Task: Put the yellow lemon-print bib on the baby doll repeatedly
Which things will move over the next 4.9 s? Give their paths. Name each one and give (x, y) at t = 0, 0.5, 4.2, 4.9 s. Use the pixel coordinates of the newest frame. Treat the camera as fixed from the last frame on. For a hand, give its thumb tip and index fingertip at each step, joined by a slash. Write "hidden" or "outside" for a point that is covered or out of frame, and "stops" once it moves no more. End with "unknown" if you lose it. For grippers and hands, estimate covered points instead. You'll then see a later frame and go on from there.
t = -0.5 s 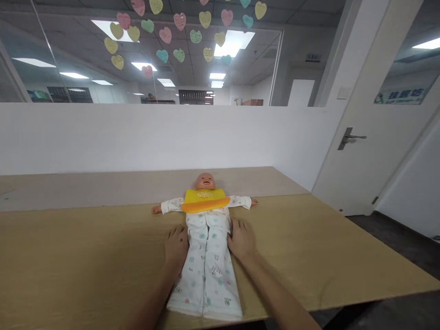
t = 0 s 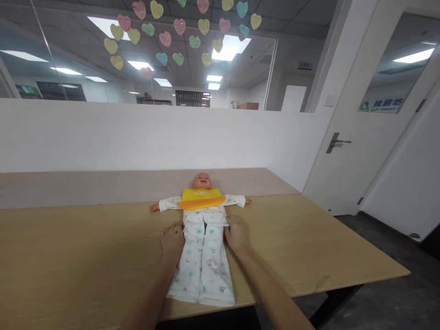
left hand: (179, 231)/(181, 228) (181, 229)/(184, 225) (184, 270)/(193, 260) (188, 182)/(188, 185)
right hand: (230, 225)/(227, 219) (228, 228)/(229, 224) (236, 225)/(231, 220) (215, 182)/(213, 185)

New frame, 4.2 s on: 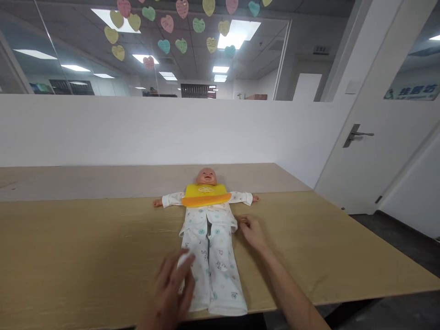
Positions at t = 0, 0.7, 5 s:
yellow lemon-print bib: (206, 194) (206, 194) (212, 262)
baby doll in white pajamas: (208, 216) (208, 216) (212, 238)
left hand: (184, 273)/(194, 263) (192, 177)/(192, 180) (201, 218)/(205, 219)
right hand: (242, 224)/(237, 218) (220, 177)/(218, 181) unknown

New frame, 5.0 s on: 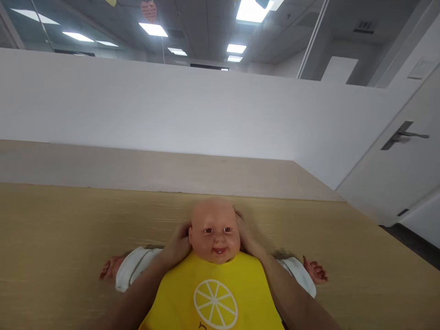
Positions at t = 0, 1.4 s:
yellow lemon-print bib: (214, 310) (208, 300)
left hand: (203, 236)/(209, 235) (193, 234)/(202, 226)

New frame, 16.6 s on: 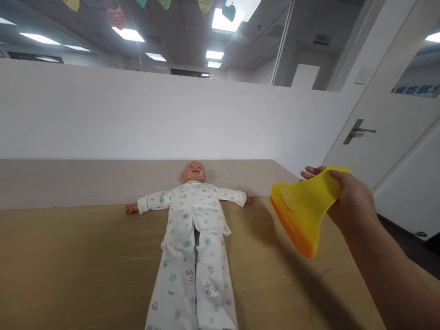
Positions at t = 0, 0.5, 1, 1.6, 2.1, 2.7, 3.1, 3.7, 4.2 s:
yellow lemon-print bib: (302, 209) (268, 227) (190, 204) (194, 195) (193, 201) (192, 206) stops
baby doll in white pajamas: (195, 223) (195, 223) (195, 223) (195, 223) (195, 223) (194, 194) stops
right hand: (328, 176)/(320, 171) (281, 138)/(271, 134) (225, 144)/(218, 139) (213, 159)/(210, 160) (207, 173)/(207, 174) (205, 175)/(204, 175) unknown

